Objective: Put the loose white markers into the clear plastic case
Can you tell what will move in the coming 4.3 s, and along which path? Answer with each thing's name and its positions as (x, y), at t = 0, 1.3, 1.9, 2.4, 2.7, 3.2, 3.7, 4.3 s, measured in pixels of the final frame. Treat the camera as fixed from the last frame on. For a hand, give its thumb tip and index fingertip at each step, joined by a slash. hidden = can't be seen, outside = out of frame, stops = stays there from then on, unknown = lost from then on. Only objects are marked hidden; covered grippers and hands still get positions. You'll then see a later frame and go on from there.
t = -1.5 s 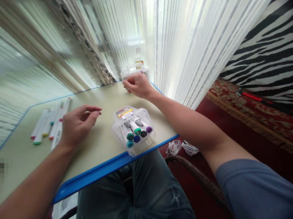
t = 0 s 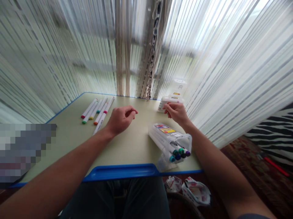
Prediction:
clear plastic case filled with markers: (168, 141) (168, 141) (166, 141) (163, 131) (159, 127) (159, 126) (158, 124) (162, 124)
left hand: (135, 113)/(137, 114) (143, 130)/(148, 117) (155, 140)/(163, 127) (155, 139)/(160, 125) (157, 142)/(160, 120) (157, 141)/(157, 119) stops
right hand: (164, 104)/(164, 112) (194, 126)/(188, 121) (176, 161)/(173, 156) (181, 143)/(176, 148) (180, 133)/(179, 142) (190, 121)/(182, 124) (206, 132)/(190, 116) (176, 120)/(175, 102)

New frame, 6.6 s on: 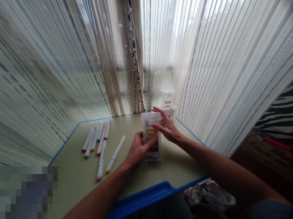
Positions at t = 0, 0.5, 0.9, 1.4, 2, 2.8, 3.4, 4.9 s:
clear plastic case filled with markers: (152, 136) (153, 142) (150, 137) (153, 138) (153, 138) (155, 141) (151, 143) (149, 135)
left hand: (156, 138)/(148, 133) (163, 145)/(152, 132) (158, 138)/(150, 127) (161, 143)/(150, 130) (162, 143)/(150, 131) (163, 143)/(151, 130) (151, 126)/(147, 126) (152, 134)/(148, 128)
right hand: (153, 124)/(153, 107) (154, 134)/(153, 111) (153, 134)/(154, 110) (156, 136)/(155, 112) (154, 133)/(155, 112) (157, 128)/(155, 118) (155, 131)/(151, 117) (152, 127)/(154, 112)

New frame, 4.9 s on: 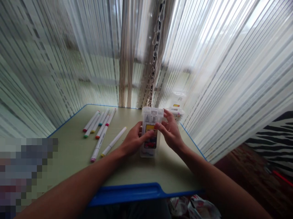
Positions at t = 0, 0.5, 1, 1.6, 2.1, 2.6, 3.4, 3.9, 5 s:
clear plastic case filled with markers: (151, 132) (141, 124) (142, 122) (146, 124) (146, 121) (150, 119) (157, 118) (155, 120) (150, 116)
left hand: (155, 131)/(151, 126) (132, 114)/(141, 119) (132, 115)/(145, 117) (143, 121)/(147, 117) (147, 125)/(145, 116) (145, 121)/(146, 113) (148, 126)/(151, 116) (149, 132)/(150, 115) (146, 125)/(144, 112)
right hand: (156, 124)/(161, 110) (147, 137)/(143, 123) (150, 132)/(144, 120) (146, 142)/(146, 126) (153, 132)/(150, 120) unknown

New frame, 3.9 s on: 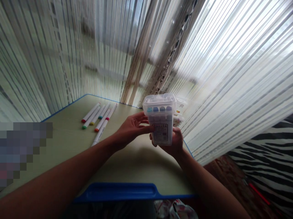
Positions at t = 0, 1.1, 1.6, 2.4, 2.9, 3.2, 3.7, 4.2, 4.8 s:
clear plastic case filled with markers: (161, 121) (156, 116) (156, 121) (151, 123) (148, 124) (150, 124) (149, 127) (146, 127) (154, 133)
left hand: (155, 132)/(157, 116) (152, 125)/(151, 112) (156, 127)/(154, 116) (153, 126)/(151, 115) (153, 127)/(147, 119) (152, 128)/(150, 119) (152, 142)/(151, 124) (151, 140)/(144, 124) (150, 140)/(152, 118)
right hand: (170, 126)/(155, 124) (164, 132)/(156, 125) (167, 129)/(154, 126) (161, 128)/(149, 130) (147, 143)/(148, 124) (150, 141)/(147, 125) (155, 148)/(144, 132) (144, 140)/(146, 127) (151, 139)/(154, 121)

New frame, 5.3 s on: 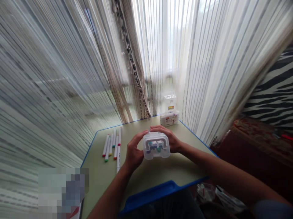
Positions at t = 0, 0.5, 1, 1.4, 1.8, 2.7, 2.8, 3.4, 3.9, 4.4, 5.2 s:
clear plastic case filled with markers: (156, 145) (160, 151) (152, 123) (145, 98) (143, 86) (146, 84) (147, 86) (152, 103) (154, 108) (157, 109) (158, 108)
left hand: (153, 148)/(148, 132) (156, 159)/(154, 138) (152, 130)/(150, 124) (144, 97)/(145, 103) (142, 83)/(143, 90) (147, 82)/(146, 86) (150, 85)/(148, 87) (151, 104)/(149, 98) (157, 111)/(154, 106) (161, 110)/(157, 108) (162, 110)/(158, 105)
right hand: (154, 150)/(150, 132) (156, 156)/(150, 138) (154, 134)/(148, 127) (147, 93)/(145, 100) (144, 81)/(143, 88) (145, 82)/(145, 88) (147, 87)/(146, 89) (153, 108)/(150, 103) (156, 110)/(154, 98) (160, 110)/(156, 103) (161, 109)/(156, 100)

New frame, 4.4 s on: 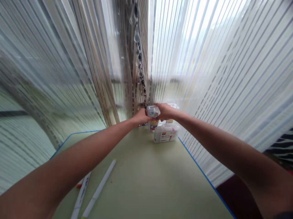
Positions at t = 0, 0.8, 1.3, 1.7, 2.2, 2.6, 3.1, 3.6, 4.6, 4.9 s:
empty clear plastic case: (171, 117) (171, 117) (171, 117) (169, 116) (160, 128) (145, 147) (93, 214) (129, 179) (132, 174) (131, 180)
left hand: (157, 122)/(153, 118) (158, 121)/(154, 113) (152, 128)/(153, 123) (60, 181)/(64, 179) outside outside outside/(113, 187) (140, 171)/(137, 159) (138, 172)/(138, 160) (138, 178)/(136, 163)
right hand: (156, 121)/(153, 110) (157, 119)/(152, 107) (169, 111)/(164, 100) (171, 116)/(165, 106) unknown

